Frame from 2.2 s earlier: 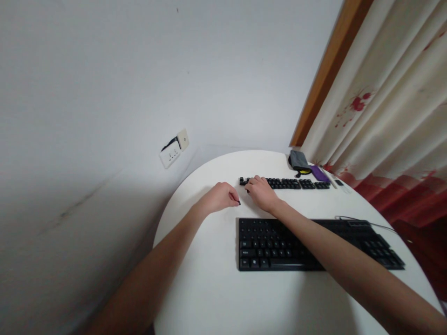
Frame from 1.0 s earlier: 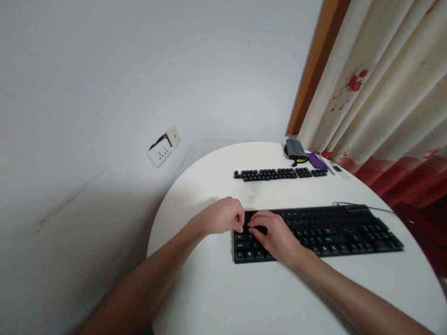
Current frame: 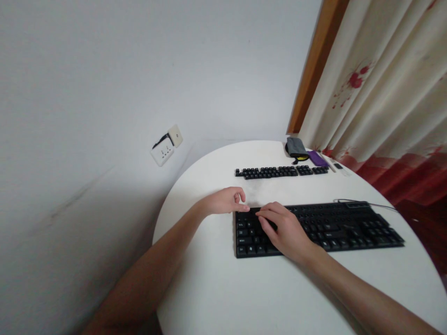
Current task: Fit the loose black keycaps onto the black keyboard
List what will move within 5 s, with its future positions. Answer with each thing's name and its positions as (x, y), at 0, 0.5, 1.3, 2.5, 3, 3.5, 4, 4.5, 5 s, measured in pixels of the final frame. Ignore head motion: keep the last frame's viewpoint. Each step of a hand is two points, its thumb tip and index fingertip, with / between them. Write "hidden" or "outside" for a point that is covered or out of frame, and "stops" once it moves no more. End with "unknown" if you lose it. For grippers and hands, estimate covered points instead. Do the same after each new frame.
black keycap: (247, 177) (247, 177) (247, 177) (247, 177) (245, 182) (248, 192) (260, 215) (261, 222) (260, 224)
black keycap: (251, 177) (251, 177) (251, 177) (251, 177) (250, 182) (258, 192) (272, 211) (268, 216) (263, 223)
left hand: (249, 211)/(242, 204) (249, 206)/(244, 203) (243, 185)/(242, 188) (247, 184)/(249, 175) (245, 182)/(248, 181) (248, 192)/(249, 192) (256, 217)/(260, 216) (258, 226)/(262, 224) (257, 229)/(258, 223)
right hand: (261, 219)/(253, 218) (252, 231)/(248, 230) (254, 231)/(250, 228) (262, 187)/(258, 181) (253, 182)/(253, 184) (260, 192)/(258, 192) (276, 213)/(272, 214) (272, 218)/(268, 219) (266, 224)/(262, 227)

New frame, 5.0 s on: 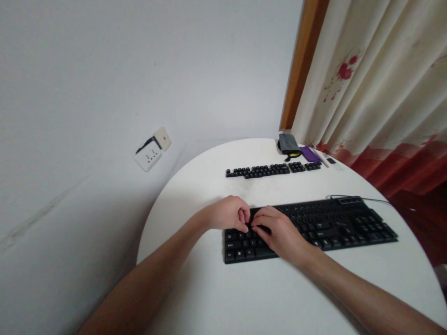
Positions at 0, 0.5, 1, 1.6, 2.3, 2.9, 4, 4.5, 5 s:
left hand: (246, 233)/(247, 227) (247, 233)/(247, 227) (247, 227)/(246, 225) (246, 226)/(244, 225) (247, 225)/(244, 224) (248, 220)/(244, 222) (249, 219)/(243, 222) (249, 220)/(243, 222) (250, 224)/(244, 223)
right hand: (255, 227)/(251, 231) (254, 227)/(250, 232) (256, 230)/(252, 234) (256, 230)/(254, 235) (265, 225)/(253, 228) stops

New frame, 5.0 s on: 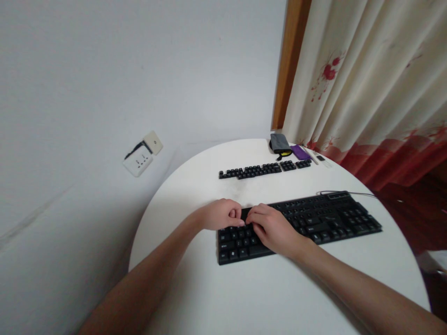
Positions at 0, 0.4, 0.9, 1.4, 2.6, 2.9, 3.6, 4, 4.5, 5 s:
black keycap: (240, 178) (240, 178) (240, 178) (240, 178) (237, 185) (236, 190) stops
black keycap: (244, 177) (244, 177) (244, 177) (244, 177) (244, 187) (247, 192) (266, 204) (265, 208) stops
left hand: (243, 225)/(237, 224) (243, 227)/(237, 224) (243, 227)/(237, 224) (235, 188)/(239, 181) (238, 187)/(240, 182) (238, 190)/(240, 190) stops
right hand: (255, 223)/(246, 227) (255, 224)/(246, 227) (255, 224)/(247, 228) (256, 221)/(246, 224) (249, 190)/(247, 186) (251, 192)/(251, 195) (270, 206)/(268, 207) (269, 209)/(265, 211) stops

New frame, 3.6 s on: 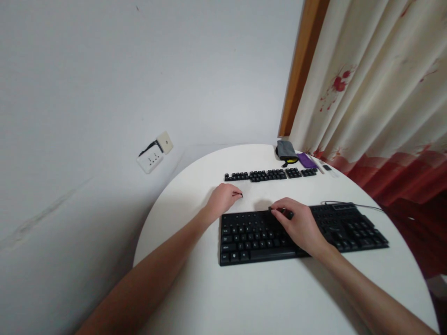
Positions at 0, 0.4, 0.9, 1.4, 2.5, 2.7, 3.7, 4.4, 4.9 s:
black keycap: (242, 195) (243, 195) (243, 196) (243, 194) (243, 194) (243, 195) (259, 227) stops
black keycap: (270, 208) (269, 212) (266, 215) (267, 215) (268, 214) (268, 214) hidden (261, 226) (261, 227)
left hand: (241, 197)/(243, 195) (241, 196)/(243, 195) (242, 196)/(244, 195) (241, 195)/(242, 195) (242, 196)/(243, 195) (242, 197)/(243, 196) (257, 232)/(261, 230) (257, 233)/(257, 229) (257, 234)/(257, 230)

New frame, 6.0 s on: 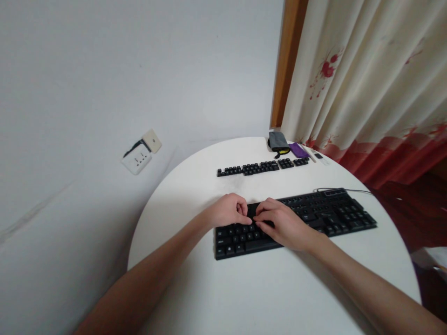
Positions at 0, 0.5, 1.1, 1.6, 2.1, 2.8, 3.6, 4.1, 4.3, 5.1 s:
left hand: (254, 224)/(245, 218) (254, 225)/(246, 221) (254, 222)/(247, 220) (252, 221)/(246, 219) (253, 221)/(246, 219) (253, 221)/(245, 219) (253, 220)/(246, 219) (253, 220)/(246, 219) (253, 221)/(246, 219) (241, 194)/(238, 199)

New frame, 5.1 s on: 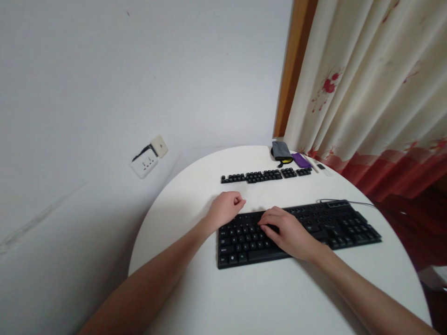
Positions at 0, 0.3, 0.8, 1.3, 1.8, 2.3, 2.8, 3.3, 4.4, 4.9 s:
black keycap: (249, 181) (249, 181) (249, 181) (249, 181) (249, 181) (249, 181) (249, 181) (249, 181) (241, 197) (243, 197)
black keycap: (254, 181) (254, 181) (254, 181) (254, 181) (254, 181) (254, 181) (254, 181) hidden (246, 193) (249, 197)
left hand: (245, 201)/(241, 207) (254, 215)/(247, 220) (256, 233)/(251, 230) (255, 233)/(251, 230) (256, 233)/(251, 230) (255, 230)/(250, 229) (256, 222)/(251, 224) (238, 195)/(237, 199) (241, 199)/(243, 187) (242, 200)/(244, 196)
right hand: (264, 226)/(259, 229) (264, 228)/(259, 231) (264, 227)/(259, 231) (264, 228)/(259, 231) (264, 228)/(259, 231) (263, 227)/(258, 229) (263, 226)/(258, 227) (249, 194)/(251, 185) (244, 199)/(244, 195) (255, 198)/(249, 202)

